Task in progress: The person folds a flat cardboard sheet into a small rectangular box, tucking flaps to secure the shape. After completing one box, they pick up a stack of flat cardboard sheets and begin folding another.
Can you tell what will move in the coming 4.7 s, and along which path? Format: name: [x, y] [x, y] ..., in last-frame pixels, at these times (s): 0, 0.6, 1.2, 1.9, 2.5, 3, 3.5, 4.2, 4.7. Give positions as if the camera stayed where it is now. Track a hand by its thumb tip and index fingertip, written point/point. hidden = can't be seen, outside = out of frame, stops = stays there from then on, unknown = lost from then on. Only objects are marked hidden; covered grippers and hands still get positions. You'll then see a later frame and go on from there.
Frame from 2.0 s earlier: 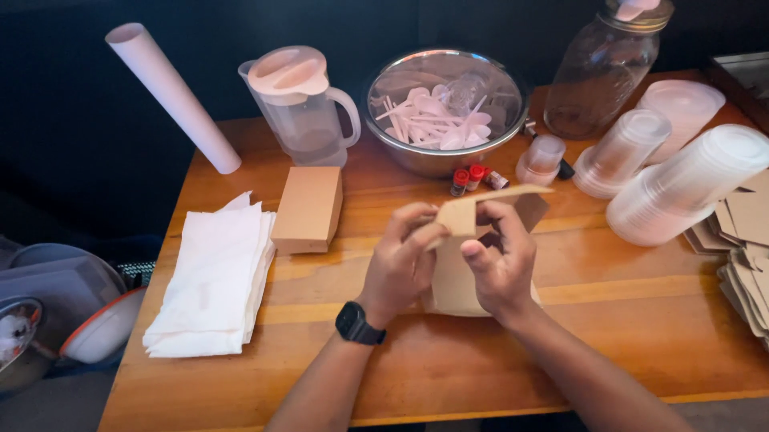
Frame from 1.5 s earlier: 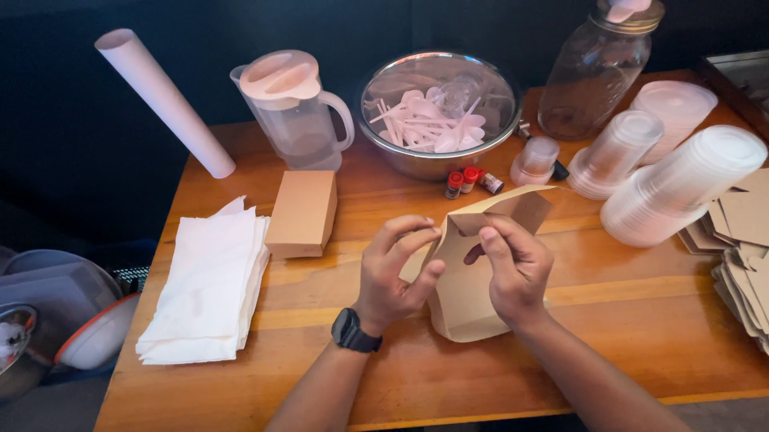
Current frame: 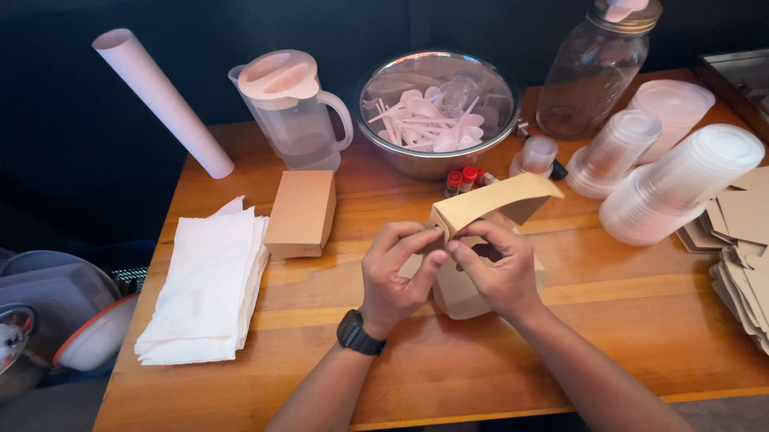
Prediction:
brown cardboard box blank with flaps: [483, 240] [470, 242] [493, 228] [482, 224] [480, 223] [481, 226] [482, 231] [460, 241] [458, 217]
left hand: [447, 248]/[440, 231] [442, 264]/[448, 221] [453, 280]/[452, 243] [449, 261]/[451, 252] [448, 259]/[450, 251] [451, 263]/[455, 261] [451, 264]/[455, 264] [411, 216]/[379, 189] [426, 269]/[383, 199]
right hand: [452, 243]/[455, 236] [458, 257]/[453, 255] [469, 257]/[467, 254] [466, 259]/[466, 273] [459, 257]/[460, 264] [466, 259]/[462, 267] [466, 261]/[462, 267] [446, 286]/[448, 245] [455, 266]/[441, 241]

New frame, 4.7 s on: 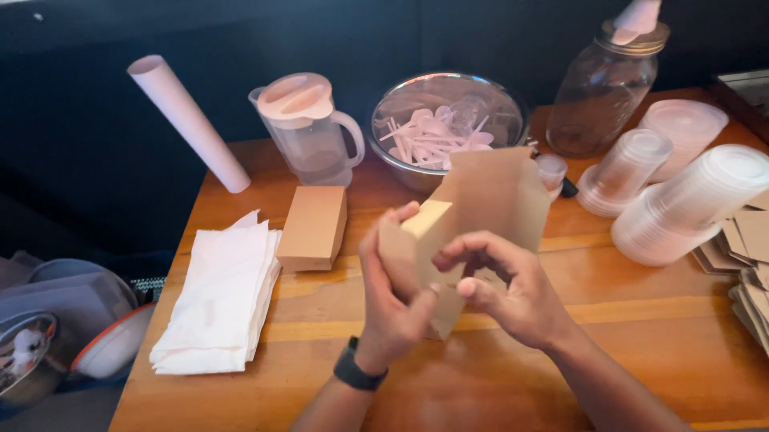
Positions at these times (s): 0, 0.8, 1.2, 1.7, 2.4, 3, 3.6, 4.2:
brown cardboard box blank with flaps: [464, 234] [451, 257] [458, 254] [461, 255] [452, 251] [453, 249] [463, 239] [511, 276]
left hand: [432, 284]/[391, 216] [430, 294]/[438, 264] [434, 297]/[449, 268] [433, 285]/[443, 277] [448, 289]/[443, 284] [449, 291]/[449, 274] [411, 266]/[414, 268] [430, 267]/[426, 279]
right hand: [461, 283]/[447, 257] [460, 298]/[465, 278] [456, 274]/[453, 273] [450, 297]/[457, 277] [479, 290]/[459, 285] [483, 283]/[464, 250] [452, 273]/[454, 278] [444, 287]/[429, 273]

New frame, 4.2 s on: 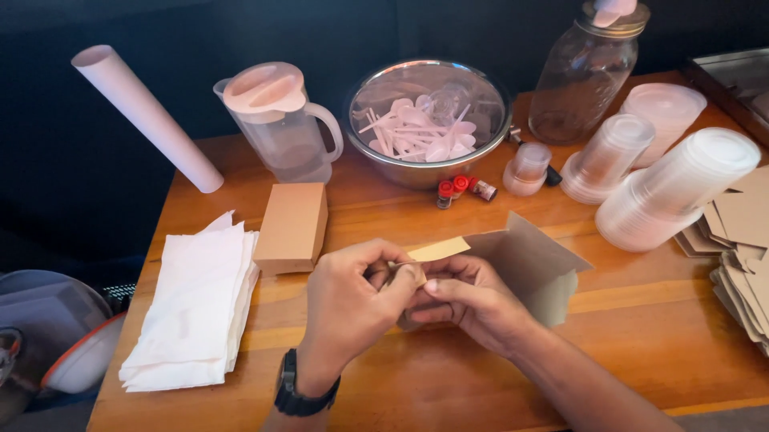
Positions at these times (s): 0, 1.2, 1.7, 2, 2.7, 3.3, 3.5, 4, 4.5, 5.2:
brown cardboard box blank with flaps: [499, 274] [487, 260] [488, 253] [493, 240] [494, 248] [502, 253] [466, 252] [385, 246] [367, 274] [378, 270]
left hand: [413, 269]/[410, 281] [409, 266]/[403, 274] [408, 263]/[405, 263] [422, 249]/[419, 250] [428, 255]/[434, 240] [437, 265]/[442, 236] [400, 244]/[407, 233] [375, 241]/[353, 242] [425, 264]/[407, 240] [417, 257]/[407, 250]
right hand: [429, 287]/[414, 272] [422, 282]/[417, 275] [426, 277]/[419, 259] [428, 260]/[425, 246] [437, 262]/[434, 251] [442, 251]/[438, 231] [416, 308]/[419, 274] [369, 260]/[380, 225] [448, 252]/[439, 249] [432, 247]/[432, 241]

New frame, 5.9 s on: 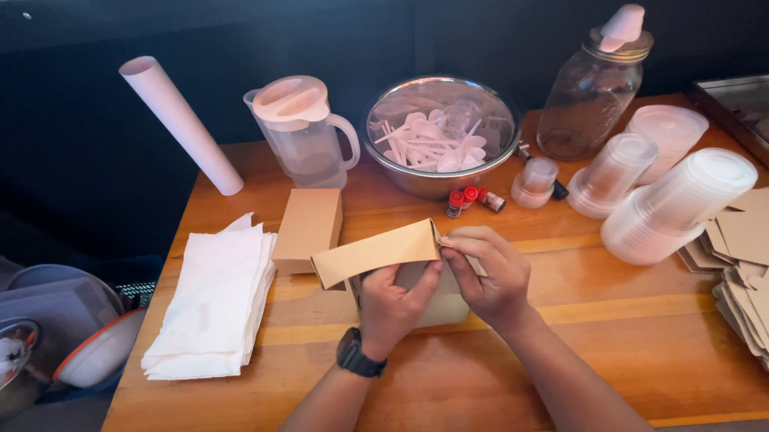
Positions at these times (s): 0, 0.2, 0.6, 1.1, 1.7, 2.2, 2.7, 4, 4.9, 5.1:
brown cardboard box blank with flaps: [394, 270] [395, 270] [391, 271] [387, 269] [402, 265] [409, 266] [411, 264] [428, 234] [419, 231] [394, 231]
left hand: [440, 261]/[430, 251] [435, 259]/[432, 242] [438, 264]/[430, 249] [423, 262]/[420, 247] [407, 254]/[409, 252] [413, 252]/[411, 250] [406, 257]/[404, 234] [447, 276]/[442, 268] [450, 253]/[446, 235] [442, 254]/[441, 238]
right hand: [442, 246]/[442, 243] [450, 244]/[449, 243] [449, 247]/[445, 246] [437, 255]/[436, 254] [426, 259]/[433, 249] [423, 271]/[434, 234] [418, 276]/[424, 238] [464, 250]/[461, 247] [440, 246]/[455, 242] [439, 247]/[454, 233]

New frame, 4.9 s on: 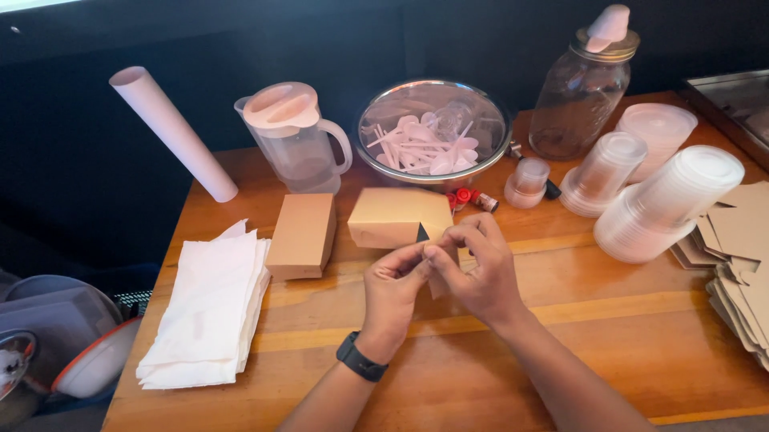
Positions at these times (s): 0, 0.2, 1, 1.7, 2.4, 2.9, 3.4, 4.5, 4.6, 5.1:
brown cardboard box blank with flaps: [408, 234] [384, 234] [388, 222] [392, 221] [386, 224] [388, 225] [388, 228] [366, 240] [362, 242] [375, 232]
left hand: [440, 255]/[436, 237] [432, 256]/[431, 240] [416, 244]/[384, 269] [420, 246]/[391, 256] [417, 235]/[386, 240] [425, 243]/[423, 243] [428, 250]/[420, 240] [386, 234]/[360, 218] [390, 237]/[361, 217] [394, 242]/[382, 235]
right hand: [429, 248]/[444, 243] [429, 249]/[444, 234] [435, 240]/[450, 223] [437, 241]/[465, 224] [434, 248]/[457, 229] [442, 232]/[444, 236] [435, 242]/[441, 247] [434, 264]/[419, 232] [430, 266]/[417, 236] [423, 255]/[424, 252]

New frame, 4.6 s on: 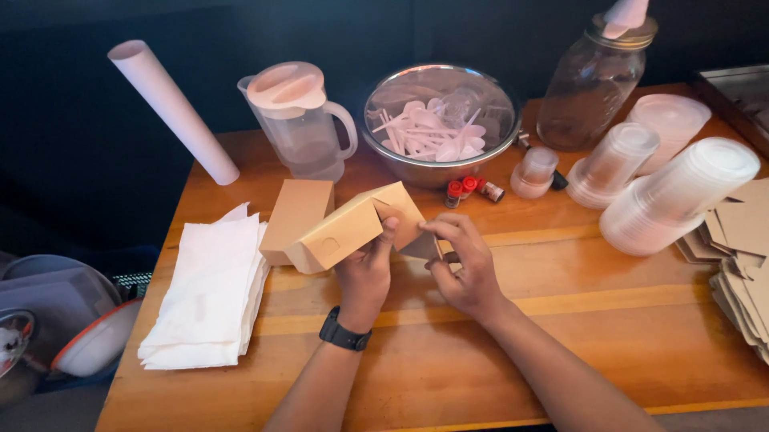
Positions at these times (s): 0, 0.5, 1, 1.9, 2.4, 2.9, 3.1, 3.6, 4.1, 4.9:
brown cardboard box blank with flaps: [368, 229] [381, 219] [380, 222] [390, 218] [392, 218] [394, 219] [392, 220] [394, 222] [392, 221] [456, 201]
left hand: [397, 224]/[367, 204] [400, 230]/[387, 222] [413, 231]/[396, 204] [430, 225]/[427, 230] [434, 229]/[432, 233] [440, 229]/[428, 227] [442, 225]/[437, 232] [450, 231]/[444, 238] [431, 234]/[435, 233] [409, 237]/[388, 206]
right hand: [436, 255]/[424, 224] [430, 243]/[431, 241] [434, 236]/[444, 250] [438, 229]/[449, 220] [447, 226]/[451, 227] [451, 224]/[454, 226] [447, 227]/[453, 225] [446, 228]/[453, 227] [439, 230]/[450, 229] [491, 209]/[490, 189]

